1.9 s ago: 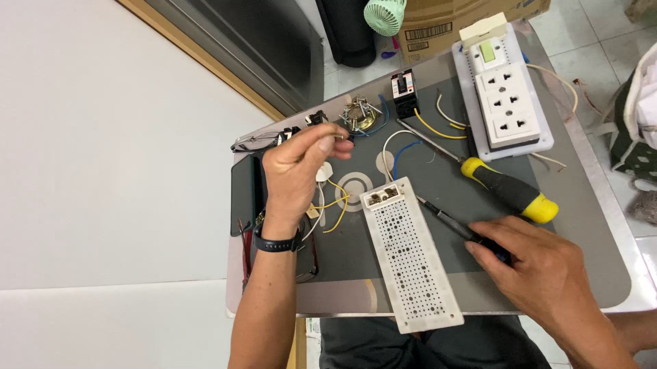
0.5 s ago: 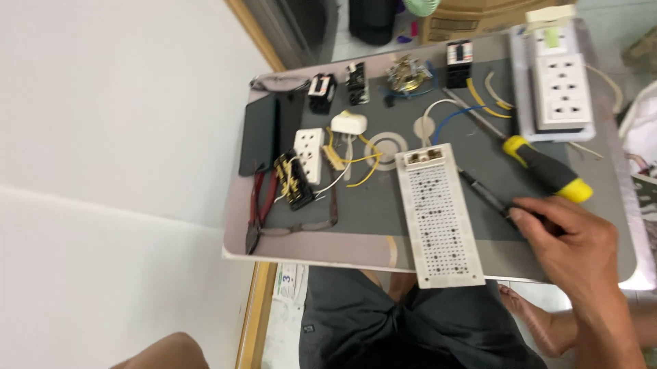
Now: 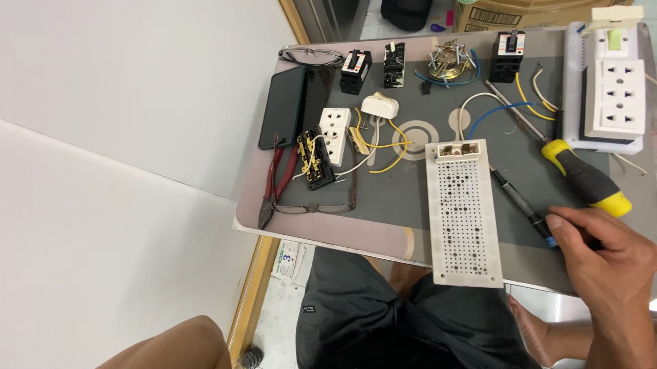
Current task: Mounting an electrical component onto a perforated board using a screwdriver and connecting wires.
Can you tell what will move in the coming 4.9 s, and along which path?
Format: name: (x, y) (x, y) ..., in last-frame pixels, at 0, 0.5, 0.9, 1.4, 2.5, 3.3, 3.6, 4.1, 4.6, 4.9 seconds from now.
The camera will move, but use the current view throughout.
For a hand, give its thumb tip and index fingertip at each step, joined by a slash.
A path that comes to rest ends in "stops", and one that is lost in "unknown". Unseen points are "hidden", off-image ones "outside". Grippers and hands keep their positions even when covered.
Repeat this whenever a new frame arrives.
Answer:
white rocker switch with yellow and white wires: (380, 106) (380, 106) (387, 109) (371, 55) (368, 239) (384, 262) (385, 260) (415, 260) (420, 300) (425, 261)
right hand: (554, 225)/(556, 212) (531, 235)/(551, 210) (557, 223)/(562, 213) (572, 224)/(571, 218) (379, 263)/(379, 236) (391, 317)/(381, 306) (411, 321)/(409, 279) (430, 294)/(416, 264) (441, 308)/(410, 291) (465, 286)/(442, 274)

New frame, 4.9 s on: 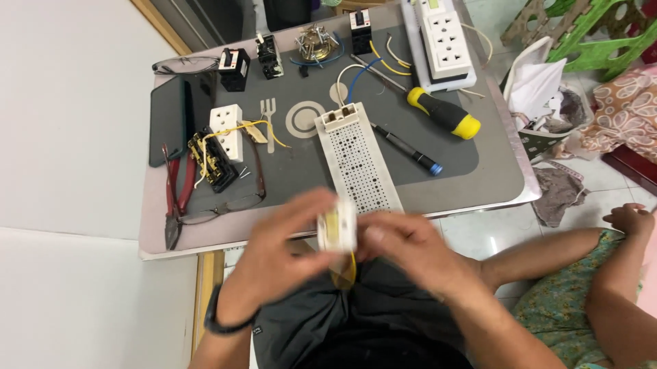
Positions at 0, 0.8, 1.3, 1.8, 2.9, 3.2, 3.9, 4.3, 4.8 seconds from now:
white rocker switch with yellow and white wires: (337, 225) (345, 131) (333, 123) (313, 103) (307, 100) (303, 104) (298, 78) (303, 78) (306, 77)
left hand: (338, 260)/(333, 198) (355, 155)/(336, 106) (340, 146)/(319, 99) (307, 118)/(301, 89) (282, 96)/(311, 101) (277, 100)/(305, 104) (302, 95)/(282, 60) (305, 91)/(286, 61) (299, 86)/(301, 65)
right hand: (375, 236)/(356, 233) (395, 178)/(397, 169) (389, 172)/(385, 168) (388, 145)/(382, 145) (380, 124)/(375, 127) (372, 128)/(369, 131) (372, 131)/(370, 124) (362, 145)/(360, 133) (354, 158)/(347, 134)

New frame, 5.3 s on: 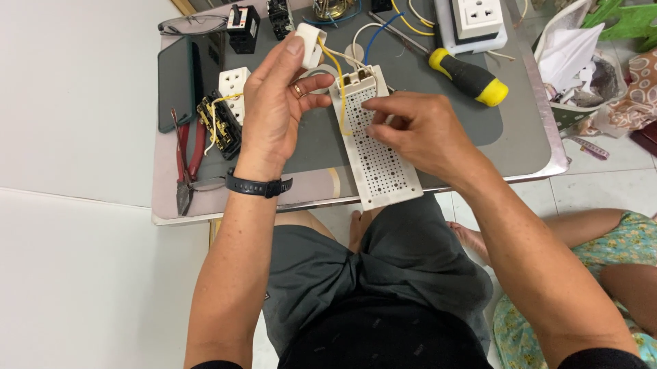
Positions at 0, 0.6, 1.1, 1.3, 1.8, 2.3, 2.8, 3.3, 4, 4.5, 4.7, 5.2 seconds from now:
white rocker switch with yellow and white wires: (309, 45) (330, 25) (334, 28) (335, 29) (331, 31) (325, 48) (309, 95) (309, 120) (299, 135) (290, 150) (286, 156) (312, 165)
left hand: (295, 50)/(306, 35) (335, 44)/(311, 6) (336, 36)/(317, 19) (337, 37)/(318, 20) (334, 41)/(312, 21) (326, 56)/(308, 38) (321, 102)/(293, 70) (317, 127)/(308, 104) (362, 139)/(344, 101) (337, 117)/(345, 114) (315, 113)/(325, 118) (333, 123)/(344, 122)
right hand: (375, 130)/(365, 109) (408, 97)/(401, 74) (382, 113)/(367, 97) (381, 116)/(366, 107) (381, 93)/(374, 99) (376, 97)/(370, 101) (367, 106)/(365, 107) (384, 164)/(402, 127) (413, 199)/(402, 211) (400, 202)/(393, 193) (401, 202)/(393, 191) (407, 205)/(396, 193)

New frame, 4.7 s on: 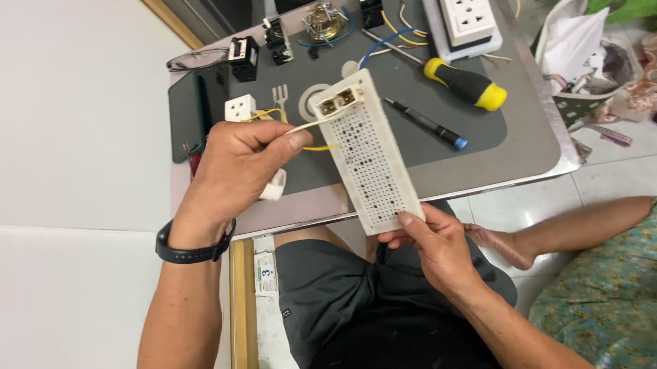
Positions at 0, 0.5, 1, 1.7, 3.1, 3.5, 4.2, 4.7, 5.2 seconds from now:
white rocker switch with yellow and white wires: (273, 186) (298, 195) (303, 198) (307, 199) hidden hidden hidden hidden hidden
left hand: (299, 141)/(309, 144) (315, 151)/(326, 148) (317, 154)/(329, 148) (313, 155)/(322, 147) (324, 179)/(337, 172) (318, 179)/(331, 182) (317, 164)/(324, 170) (314, 158)/(316, 159) (345, 164)/(355, 158)

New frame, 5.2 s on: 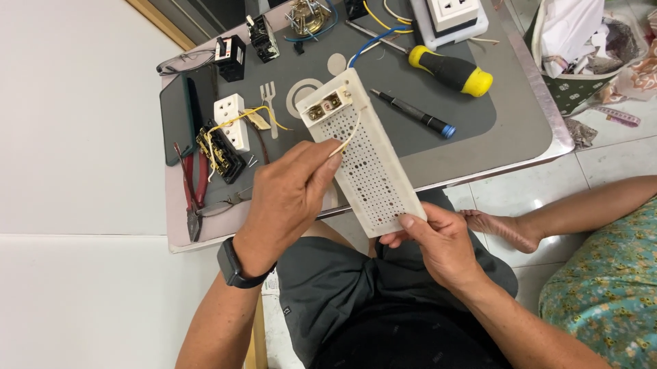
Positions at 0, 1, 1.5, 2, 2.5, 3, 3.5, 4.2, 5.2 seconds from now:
white rocker switch with yellow and white wires: hidden hidden hidden (317, 177) hidden hidden hidden (344, 148) (339, 160)
white perforated mounting board with fuse holder: (361, 155) (364, 152) (365, 156) (372, 150) (358, 167) (358, 171) (361, 173) (361, 168) (350, 169)
left hand: (334, 155)/(345, 149) (332, 166)/(337, 183) (359, 143)/(323, 130) (344, 185)/(340, 168) (316, 160)/(313, 179) (333, 160)/(332, 152) (389, 148)/(346, 157) (359, 167)/(320, 129) (354, 180)/(289, 127)
right hand: (404, 218)/(397, 206) (400, 220)/(395, 207) (399, 220)/(396, 208) (404, 217)/(399, 206) (390, 232)/(388, 219) (403, 236)/(389, 228) (405, 230)/(386, 226) (399, 239)/(384, 232) (390, 239)/(370, 225)

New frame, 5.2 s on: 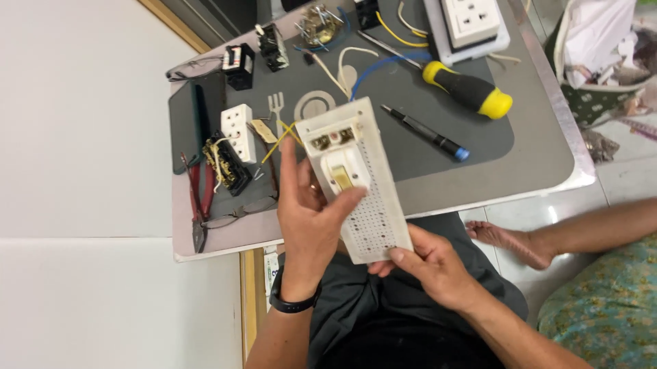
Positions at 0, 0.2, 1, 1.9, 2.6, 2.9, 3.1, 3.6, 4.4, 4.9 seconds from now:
white rocker switch with yellow and white wires: (344, 174) (355, 193) (368, 171) (360, 150) (367, 163) (367, 168) (366, 168) (366, 160) (370, 138) (347, 139)
left hand: (358, 197)/(292, 138) (372, 216)/(317, 137) (395, 199)/(320, 129) (351, 172)/(322, 126) (366, 192)/(325, 130) (367, 195)/(329, 131) (367, 191)/(329, 131) (367, 183)/(332, 130) (354, 162)/(339, 138) (262, 110)/(267, 101)
right hand: (394, 255)/(374, 238) (397, 256)/(379, 246) (380, 169)/(387, 127) (371, 159)/(384, 116) (373, 178)/(394, 122) (372, 180)/(397, 122) (374, 182)/(399, 123) (377, 181)/(398, 123) (386, 165)/(390, 143) (484, 225)/(479, 183)

